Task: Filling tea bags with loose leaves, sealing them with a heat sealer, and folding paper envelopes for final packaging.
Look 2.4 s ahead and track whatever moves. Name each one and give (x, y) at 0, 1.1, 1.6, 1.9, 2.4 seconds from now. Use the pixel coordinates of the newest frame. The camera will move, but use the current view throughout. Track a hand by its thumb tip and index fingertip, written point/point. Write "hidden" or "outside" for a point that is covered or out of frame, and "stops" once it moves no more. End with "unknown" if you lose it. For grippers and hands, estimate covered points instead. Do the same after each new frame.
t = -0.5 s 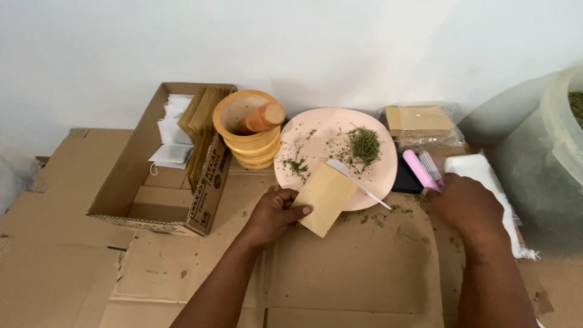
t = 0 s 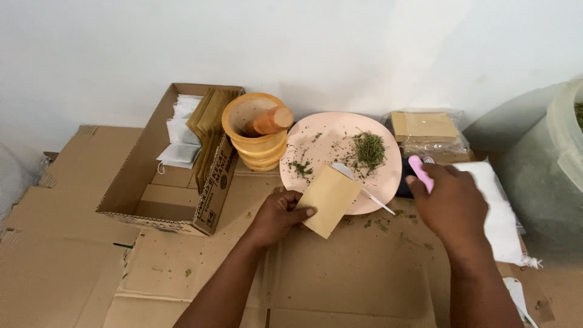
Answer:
brown paper envelope: (328, 200) (184, 151) (181, 155) (187, 159) (191, 158)
left hand: (315, 209)/(305, 216) (174, 166)/(171, 173) (171, 169)/(163, 175) (178, 173)/(172, 175) (186, 186)/(189, 166)
right hand: (412, 179)/(420, 165) (321, 239)/(323, 225) (290, 241)/(289, 226) (288, 244)/(286, 229) (284, 245)/(284, 229)

